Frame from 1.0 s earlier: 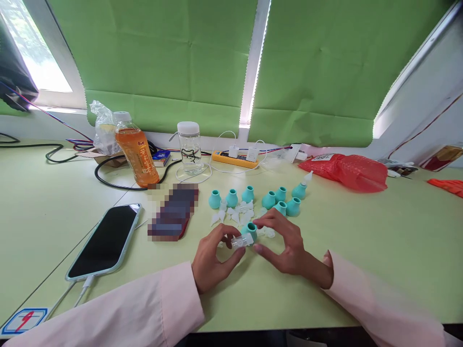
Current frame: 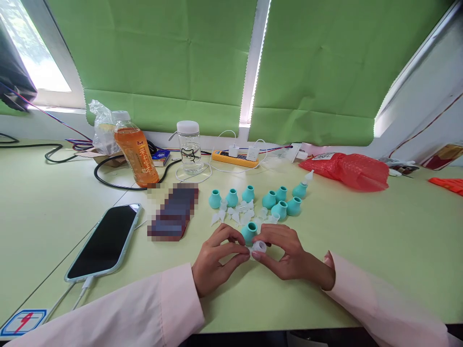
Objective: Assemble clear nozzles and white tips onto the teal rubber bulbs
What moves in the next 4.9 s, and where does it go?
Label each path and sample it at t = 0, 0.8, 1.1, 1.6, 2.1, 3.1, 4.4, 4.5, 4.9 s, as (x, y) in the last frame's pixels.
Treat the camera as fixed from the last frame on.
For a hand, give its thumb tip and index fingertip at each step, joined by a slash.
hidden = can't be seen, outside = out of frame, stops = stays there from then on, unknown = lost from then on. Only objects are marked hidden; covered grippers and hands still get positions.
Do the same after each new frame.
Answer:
clear plastic nozzle: (258, 249) (256, 248) (255, 254) (256, 248) (255, 248) (257, 251) (264, 255) (266, 250) (273, 222)
left hand: (247, 256)/(253, 257) (242, 254)/(245, 258) (236, 245)/(240, 249) (246, 257)/(254, 250) (242, 254)/(250, 251) (241, 248)/(244, 253) (225, 258)/(235, 242) (221, 257)/(233, 244) (219, 246)/(235, 240)
right hand: (254, 255)/(254, 248) (253, 251)/(252, 250) (251, 257)/(252, 255) (254, 252)/(254, 251) (252, 250)/(253, 251) (256, 255)/(256, 250) (260, 254)/(263, 256) (261, 245)/(266, 252) (273, 220)/(270, 216)

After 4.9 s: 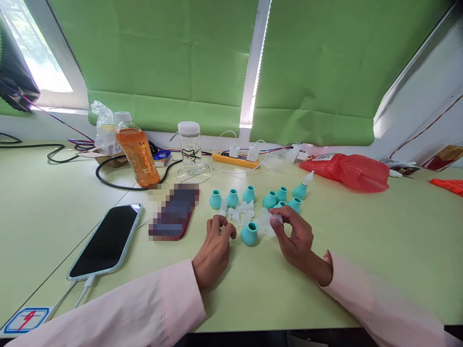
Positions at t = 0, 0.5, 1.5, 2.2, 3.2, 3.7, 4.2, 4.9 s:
clear plastic nozzle: hidden hidden hidden (262, 214) (268, 241) (274, 253) (251, 231) (248, 235)
left hand: (219, 246)/(235, 240) (226, 248)/(233, 243) (235, 243)/(245, 232) (239, 239)/(246, 234) (238, 244)/(248, 242) (239, 246)/(247, 246) (238, 242)/(244, 242) (242, 242)/(248, 241)
right hand: (273, 220)/(270, 216) (270, 221)/(270, 212) (262, 219)/(261, 212) (259, 213)/(258, 206) (267, 248)/(268, 245) (279, 260)/(266, 247) (252, 237)/(243, 227) (252, 239)/(247, 229)

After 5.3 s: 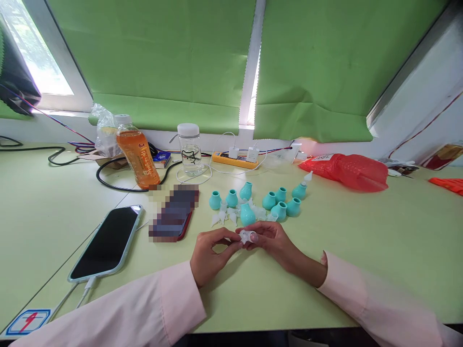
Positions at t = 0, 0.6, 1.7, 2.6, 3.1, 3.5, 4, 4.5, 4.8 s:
teal rubber bulb: (247, 215) (247, 215) (247, 215) (247, 215) (247, 215) (247, 215) (248, 217) (263, 229) (260, 243)
clear plastic nozzle: (247, 236) (247, 238) (247, 242) (244, 238) (248, 244) (238, 240) (235, 234) stops
left hand: (242, 244)/(244, 242) (241, 242)/(242, 242) (246, 253)/(250, 234) (243, 249)/(246, 225) (248, 243)/(257, 241) (245, 248)/(237, 238) (239, 231)/(242, 223) (236, 225)/(229, 226) (234, 225)/(229, 234)
right hand: (250, 237)/(244, 231) (249, 234)/(243, 235) (252, 226)/(245, 243) (252, 228)/(252, 236) (250, 241)/(245, 239) (254, 227)/(251, 216) (249, 226)/(245, 213) (264, 241)/(259, 230) (267, 258)/(257, 243)

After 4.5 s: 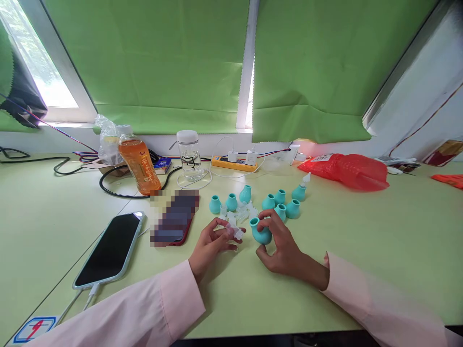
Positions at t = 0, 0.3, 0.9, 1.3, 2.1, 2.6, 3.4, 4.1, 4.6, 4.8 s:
teal rubber bulb: (260, 231) (257, 246) (260, 241) (261, 246) (261, 249) (261, 247) (261, 238) (259, 242) stops
clear plastic nozzle: (236, 232) (235, 235) (239, 237) (241, 242) (246, 254) (242, 250) (250, 231) (246, 234) stops
white pointed tip: hidden hidden hidden hidden hidden hidden (231, 221) (237, 225) stops
left hand: (234, 229)/(229, 230) (233, 229)/(229, 238) (240, 240)/(230, 241) (244, 244)/(243, 243) (244, 263)/(254, 252) (240, 258)/(245, 237) (233, 226)/(232, 215) (235, 221)/(236, 222) (237, 224)/(235, 227) (237, 224)/(238, 227)
right hand: (264, 244)/(258, 233) (267, 261)/(256, 246) (267, 253)/(254, 235) (253, 250)/(249, 236) (253, 270)/(250, 255) (250, 264)/(245, 250) (250, 238)/(247, 236) (247, 241)/(245, 244) stops

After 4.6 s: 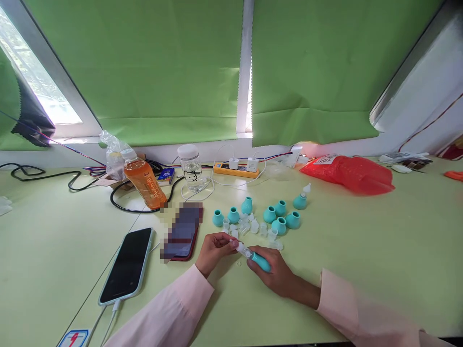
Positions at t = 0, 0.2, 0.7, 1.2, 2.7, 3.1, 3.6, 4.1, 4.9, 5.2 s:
teal rubber bulb: (260, 261) (261, 261) (260, 266) (259, 267) (326, 226) (314, 208) (309, 212) (305, 211) stops
clear plastic nozzle: (247, 253) (247, 254) (249, 255) (248, 255) (333, 213) (321, 199) (316, 205) (314, 205) stops
white pointed tip: (239, 247) (239, 247) (240, 247) (240, 247) (339, 204) (326, 192) (322, 199) (315, 198) stops
left hand: (239, 243)/(237, 244) (239, 244)/(240, 245) (241, 245)/(241, 247) (242, 247)/(246, 246) (233, 246)/(241, 236) (242, 239)/(248, 230) (240, 270)/(242, 260) (229, 236)/(234, 234) (231, 239)/(232, 237) (233, 239)/(233, 237)
right hand: (250, 262)/(245, 259) (249, 262)/(246, 261) (247, 260)/(246, 266) (249, 260)/(245, 266) (336, 222)/(322, 218) (316, 204)/(317, 197) (311, 208)/(312, 198) (310, 203)/(326, 188) (251, 232)/(244, 229) (249, 233)/(244, 225)

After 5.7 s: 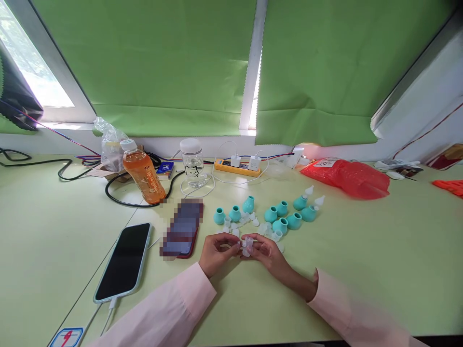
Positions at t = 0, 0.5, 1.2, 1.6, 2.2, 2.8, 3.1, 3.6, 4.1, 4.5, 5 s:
clear plastic nozzle: (247, 246) (245, 247) (246, 248) (247, 247) (248, 245) (249, 247) (246, 253) (244, 258) (250, 242) (248, 247) (256, 244)
teal rubber bulb: (219, 217) (219, 217) (219, 217) (219, 217) (219, 217) (219, 217) (219, 217) (219, 217) (219, 217) (219, 217) (233, 236)
left hand: (242, 246)/(241, 243) (243, 247)/(243, 242) (243, 249)/(244, 242) (241, 250)/(247, 241) (238, 255)/(249, 245) (239, 244)/(234, 241) (246, 252)/(245, 247) (246, 261)/(237, 257) (232, 235)/(234, 216) (222, 226)/(228, 218) (235, 245)/(244, 244)
right hand: (248, 248)/(241, 239) (249, 248)/(238, 237) (249, 249)/(238, 242) (250, 246)/(240, 243) (250, 244)/(240, 243) (250, 253)/(246, 246) (248, 259)/(244, 250) (245, 266)/(238, 254) (251, 248)/(249, 242) (249, 251)/(247, 245) (258, 248)/(257, 242)

